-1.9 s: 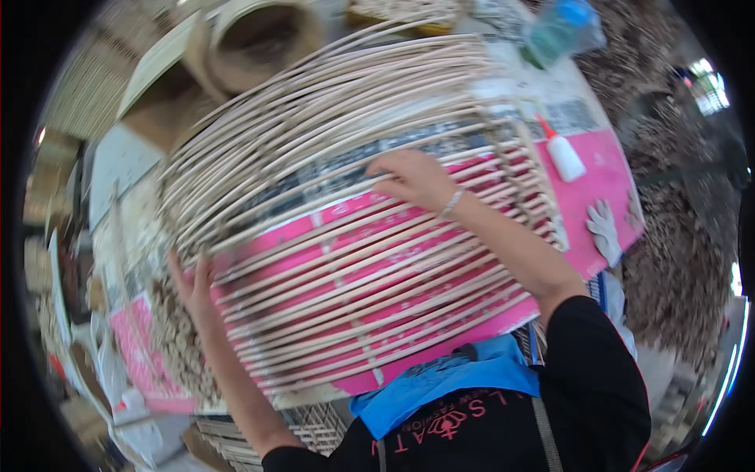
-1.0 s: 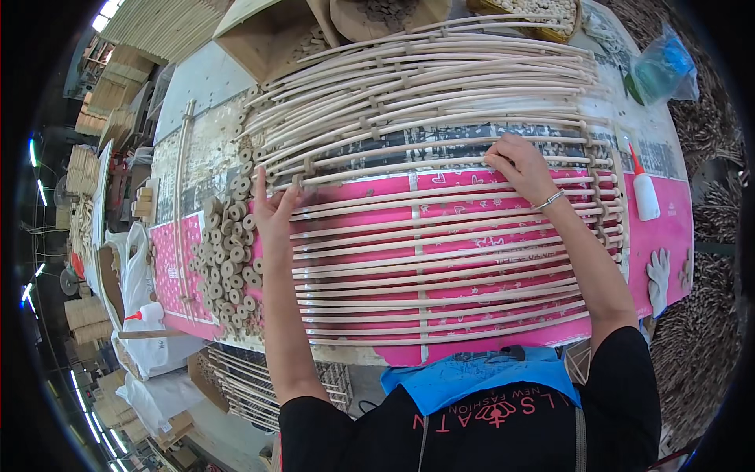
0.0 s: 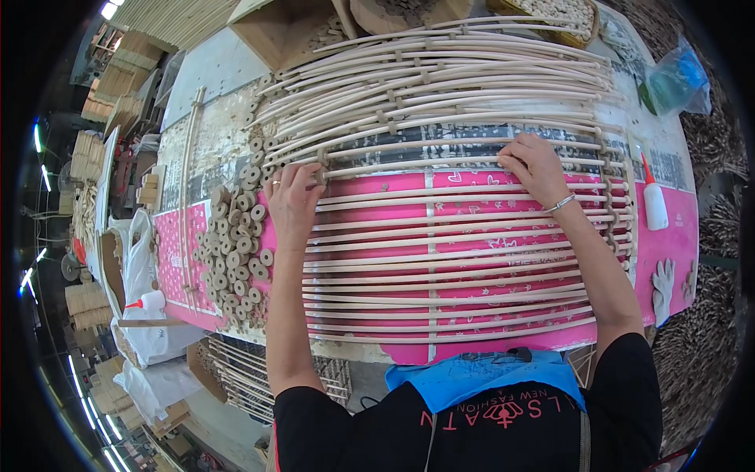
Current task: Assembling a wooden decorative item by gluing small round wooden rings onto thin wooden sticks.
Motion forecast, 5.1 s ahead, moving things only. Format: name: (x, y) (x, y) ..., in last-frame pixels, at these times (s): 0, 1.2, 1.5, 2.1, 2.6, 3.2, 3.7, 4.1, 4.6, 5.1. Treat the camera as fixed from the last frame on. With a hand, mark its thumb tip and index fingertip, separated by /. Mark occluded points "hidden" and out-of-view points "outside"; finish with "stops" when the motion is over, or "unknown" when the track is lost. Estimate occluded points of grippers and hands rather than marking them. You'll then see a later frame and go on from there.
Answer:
thin wooden stick: (427, 164) (429, 159) (429, 159) (429, 159) (429, 159) (429, 159) (429, 159) (429, 159) (429, 159) (442, 158)
thin wooden stick: (427, 192) (431, 173) (431, 177) (428, 173) (439, 173) (424, 169) (426, 170) (428, 174) (426, 173) (441, 174)
small wooden ring: hidden (270, 192) (280, 187) (297, 188) (286, 189) (311, 182) (311, 188) (321, 190) stops
left hand: (321, 189)/(316, 166) (267, 196)/(270, 187) (276, 189)/(280, 176) (294, 186)/(256, 172) (284, 190)/(255, 170) (306, 183)/(270, 163) (306, 194)/(284, 167) (321, 201)/(316, 180) (326, 202)/(321, 180) (418, 188)/(426, 168)
right hand: (504, 159)/(507, 157) (508, 178)/(510, 174) (507, 182)/(509, 175) (502, 181)/(504, 172) (489, 178)/(491, 171) (503, 176)/(506, 170) (502, 175)/(505, 169) stops

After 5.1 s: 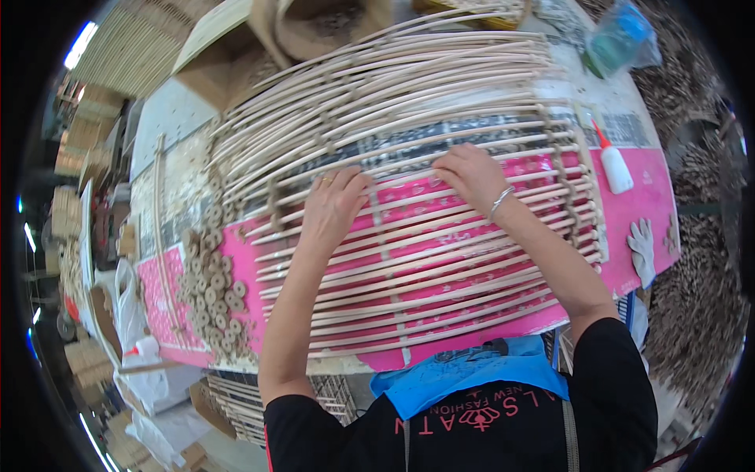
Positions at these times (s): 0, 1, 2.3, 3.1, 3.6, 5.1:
thin wooden stick: (392, 166) (263, 247) (278, 388) hidden hidden hidden
thin wooden stick: (395, 182) (253, 321) (272, 403) hidden hidden hidden
thin wooden stick: (399, 203) (399, 203) (399, 203) (381, 194) (378, 195) (386, 192)
small wooden ring: (274, 208) (242, 450) hidden hidden hidden hidden
small wooden ring: (277, 223) (258, 447) hidden hidden hidden hidden
small wooden ring: hidden hidden hidden hidden (211, 261) (248, 230)
left hand: (364, 201)/(367, 181) (261, 375)/(249, 367) (291, 394)/(286, 399) (224, 307)/(206, 295) (223, 263)/(208, 256) (244, 234)/(223, 219)
right hand: (440, 174)/(440, 166) (480, 227)/(470, 221) (470, 256)/(470, 246) (456, 184)/(451, 173) (446, 188)/(446, 180) (425, 185)/(428, 180)

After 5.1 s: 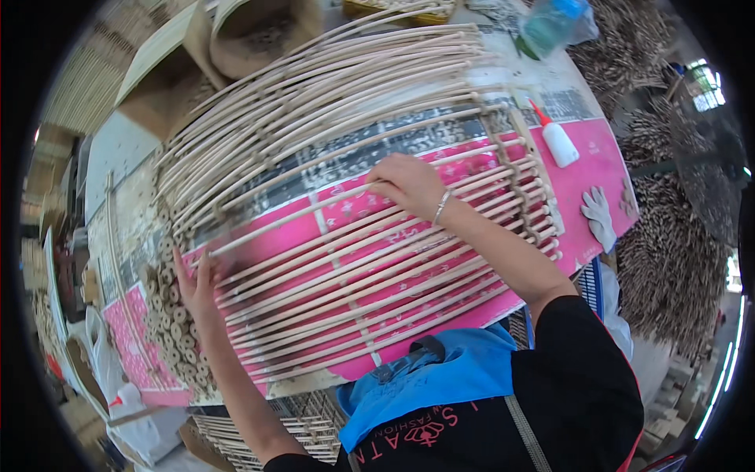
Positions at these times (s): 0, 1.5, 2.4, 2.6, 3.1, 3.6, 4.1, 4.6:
thin wooden stick: (336, 198) (334, 190) (337, 182) (337, 175) stops
thin wooden stick: hidden (334, 232) (334, 232) (334, 232) (334, 232) (333, 231) (328, 222) (325, 216)
thin wooden stick: hidden hidden hidden hidden (341, 239) (339, 237) (333, 226) (329, 217)
small wooden ring: (206, 254) (229, 234) stops
small wooden ring: hidden hidden hidden hidden (189, 288) (197, 283) (202, 286) (213, 269)
left hand: (203, 258)/(181, 246) (237, 243)/(227, 225) (238, 239)/(228, 223) (233, 245)/(215, 223) (196, 297)/(186, 281) (201, 289)/(193, 277) (194, 294)/(200, 281) (207, 276)/(204, 259)
right hand: (373, 187)/(375, 181) (384, 175)/(388, 172) (380, 177)/(384, 167) (384, 174)/(385, 159) (396, 207)/(398, 201) (400, 214)/(402, 204) (402, 198)/(401, 192) (391, 194)/(390, 185)

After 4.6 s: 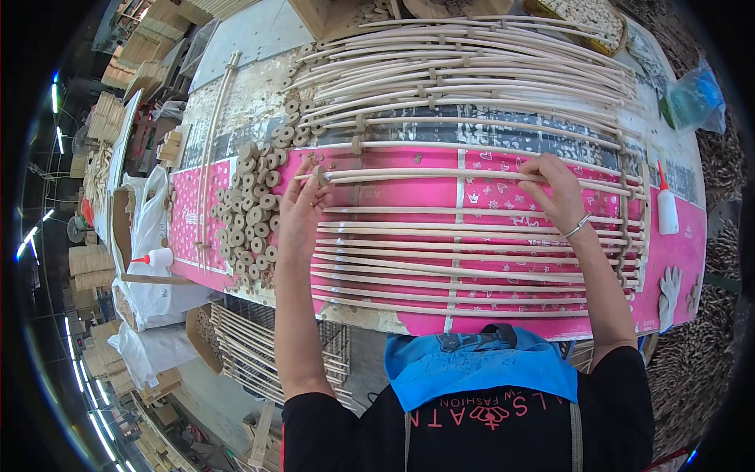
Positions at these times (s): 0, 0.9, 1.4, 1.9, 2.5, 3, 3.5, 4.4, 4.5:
thin wooden stick: (460, 176) (458, 186) (456, 194) (491, 196) (467, 189) (458, 189) stops
small wooden ring: (319, 177) (332, 183) (346, 196) (350, 194) (361, 187) (348, 190) stops
small wooden ring: hidden hidden hidden hidden hidden hidden (262, 188) (304, 165) (318, 167)
left hand: (311, 181)/(312, 165) (321, 190)/(288, 168) (345, 208)/(345, 182) (335, 206)/(337, 181) (352, 201)/(350, 176) (283, 187)/(279, 170) (279, 209)/(274, 193) (298, 167)/(302, 154) (310, 168)/(295, 149)
right hand: (523, 181)/(526, 172) (514, 194)/(519, 188) (513, 198)/(517, 194) (494, 202)/(499, 194) (507, 195)/(511, 191) (511, 176)/(511, 168) (507, 178)/(509, 170) (513, 173)/(515, 167) (510, 172)/(512, 167)

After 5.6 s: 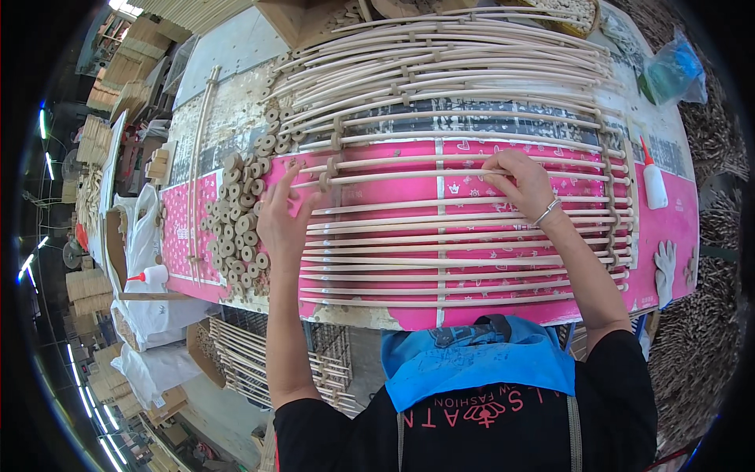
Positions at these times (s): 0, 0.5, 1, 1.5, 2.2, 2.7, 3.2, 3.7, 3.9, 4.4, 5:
thin wooden stick: (440, 172) (440, 175) (470, 174) (438, 173) stops
small wooden ring: hidden hidden hidden hidden hidden hidden (273, 216) (283, 213) (294, 211) (304, 209) (324, 200)
left hand: (316, 198)/(299, 167) (333, 200)/(328, 174) (321, 201)/(320, 174) (319, 183)/(311, 163) (327, 173)/(328, 156) (248, 192)/(246, 184) (283, 224)/(275, 208) (277, 218)/(283, 206) (287, 216)/(284, 199) (302, 212)/(271, 191) (319, 205)/(286, 180)
right hand: (487, 177)/(489, 169) (485, 174)/(489, 171) (468, 180)/(472, 170) (490, 158)/(492, 151) (488, 160)/(489, 152) (505, 175)/(503, 167) (499, 203)/(500, 194) (502, 199)/(502, 191) (500, 201)/(499, 192) (500, 200)/(501, 190) (494, 196)/(497, 186)

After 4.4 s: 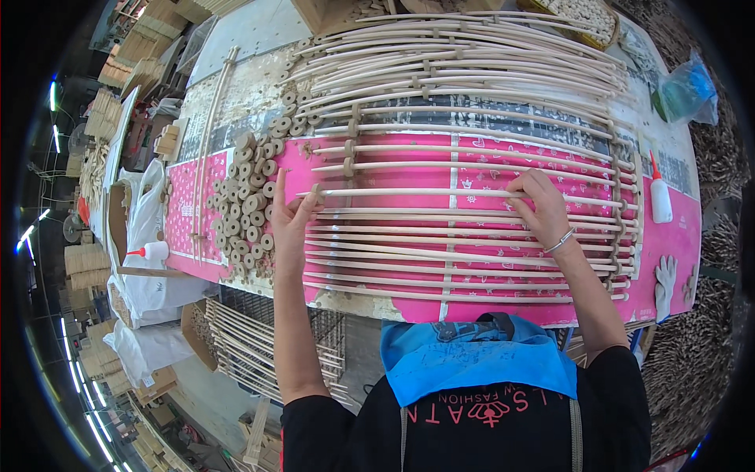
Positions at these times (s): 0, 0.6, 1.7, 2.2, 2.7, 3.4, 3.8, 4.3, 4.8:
thin wooden stick: (454, 164) (454, 164) (454, 164) (454, 164) (454, 164) (454, 164) (461, 166) (216, 305) (260, 375)
thin wooden stick: (453, 192) (454, 188) (445, 186) (448, 186) (445, 186) (456, 185) (454, 179) (229, 288) (271, 361)
small wooden ring: (316, 192) (337, 185) (339, 187) (343, 186) (343, 186) (341, 192) hidden hidden hidden
left hand: (315, 195)/(284, 172) (332, 189)/(300, 162) (337, 199)/(332, 179) (341, 198)/(336, 178) (343, 199)/(338, 180) (433, 195)/(445, 176) (425, 197)/(430, 184) (262, 357)/(252, 350) (286, 378)/(285, 382)
right hand: (512, 200)/(513, 190) (506, 195)/(510, 186) (499, 188)/(503, 182) (500, 188)/(505, 183) (499, 188)/(501, 183) (522, 231)/(521, 220) (521, 242)/(519, 232) (503, 233)/(497, 230) (497, 227)/(489, 224)

